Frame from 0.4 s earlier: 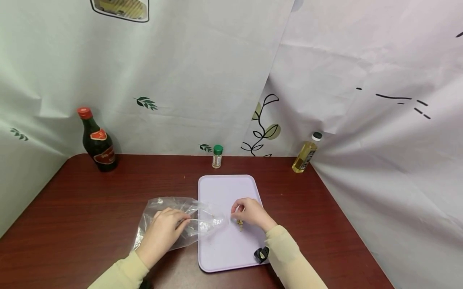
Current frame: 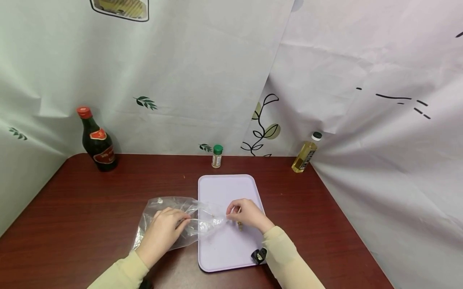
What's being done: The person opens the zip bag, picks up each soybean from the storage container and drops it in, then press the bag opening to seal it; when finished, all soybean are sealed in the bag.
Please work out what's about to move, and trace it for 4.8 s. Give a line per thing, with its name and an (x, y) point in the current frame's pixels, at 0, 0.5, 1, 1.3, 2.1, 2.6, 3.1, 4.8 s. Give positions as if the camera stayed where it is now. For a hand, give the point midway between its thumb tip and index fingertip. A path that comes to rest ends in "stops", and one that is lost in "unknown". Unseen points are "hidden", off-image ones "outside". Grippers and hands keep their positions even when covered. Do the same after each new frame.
right hand: (225, 218) (224, 218) (230, 217) (232, 216) (234, 215) (232, 216) (228, 216) (233, 220)

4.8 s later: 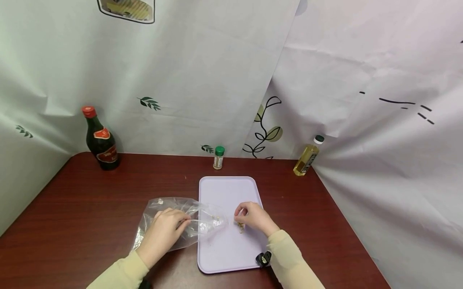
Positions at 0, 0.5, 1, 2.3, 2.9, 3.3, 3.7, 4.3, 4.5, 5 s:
yellow soybean: hidden (243, 223) (243, 224) (227, 219) (228, 219) (220, 219) (220, 219) hidden hidden hidden
right hand: (233, 221) (242, 226) (242, 227) (224, 222) (225, 222) (233, 221) (238, 225) (241, 229) (241, 229) (238, 224)

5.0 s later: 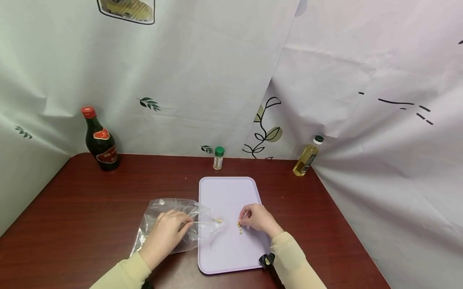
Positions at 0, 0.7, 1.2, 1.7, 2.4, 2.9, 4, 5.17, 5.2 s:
yellow soybean: (239, 222) (228, 222) (226, 222) hidden hidden hidden hidden hidden hidden
yellow soybean: (241, 233) hidden hidden hidden (240, 233) (240, 233) (232, 225) hidden hidden
right hand: (238, 225) (226, 225) (224, 225) (232, 224) (240, 234) (240, 236) (230, 228) (237, 225) (237, 225)

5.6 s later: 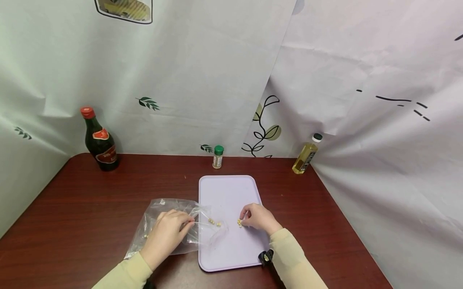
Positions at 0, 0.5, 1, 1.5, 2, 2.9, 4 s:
yellow soybean: (241, 221) (240, 222) (240, 221) (235, 222) (227, 224) hidden hidden
right hand: (240, 224) (238, 226) (239, 224) (234, 225) (225, 227) (237, 227) (239, 230)

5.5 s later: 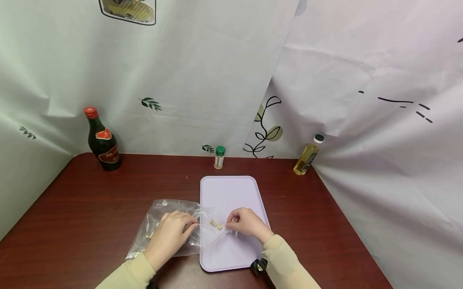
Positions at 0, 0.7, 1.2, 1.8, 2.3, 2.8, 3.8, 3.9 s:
yellow soybean: hidden hidden (240, 221) (240, 221) (239, 222) (237, 222) (223, 225) (225, 225)
right hand: (224, 229) (229, 221) (237, 219) (239, 224) (238, 225) (236, 224) (222, 229) (222, 228)

